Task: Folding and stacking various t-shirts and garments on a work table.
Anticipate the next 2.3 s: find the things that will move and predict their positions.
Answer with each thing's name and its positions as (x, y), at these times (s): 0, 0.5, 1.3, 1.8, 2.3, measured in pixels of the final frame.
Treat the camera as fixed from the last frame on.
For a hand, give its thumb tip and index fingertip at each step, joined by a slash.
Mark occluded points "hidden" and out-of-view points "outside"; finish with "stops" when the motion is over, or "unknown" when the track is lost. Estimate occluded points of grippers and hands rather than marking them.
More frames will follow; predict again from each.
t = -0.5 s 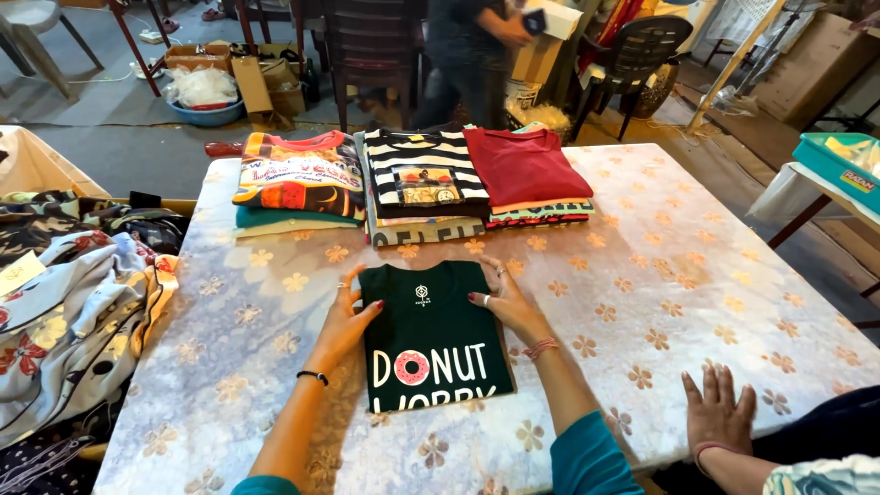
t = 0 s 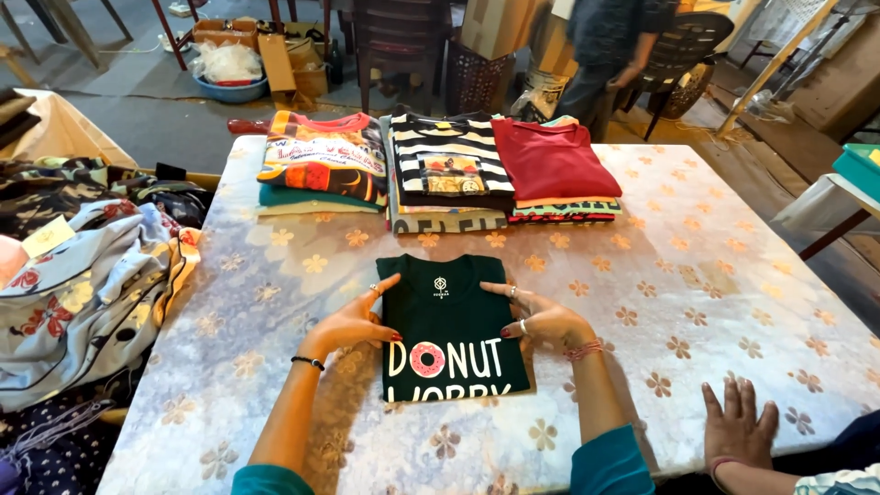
folded dark green "Donut Worry" t-shirt: (450, 329) (457, 309) (467, 122) (450, 162) (444, 148)
left hand: (397, 341)/(400, 282) (410, 326)/(404, 252) (424, 131)/(410, 74) (418, 184)/(392, 141) (395, 235)/(386, 212)
right hand: (506, 337)/(482, 287) (513, 328)/(493, 267) (522, 135)/(508, 94) (500, 181)/(497, 154) (496, 220)/(514, 190)

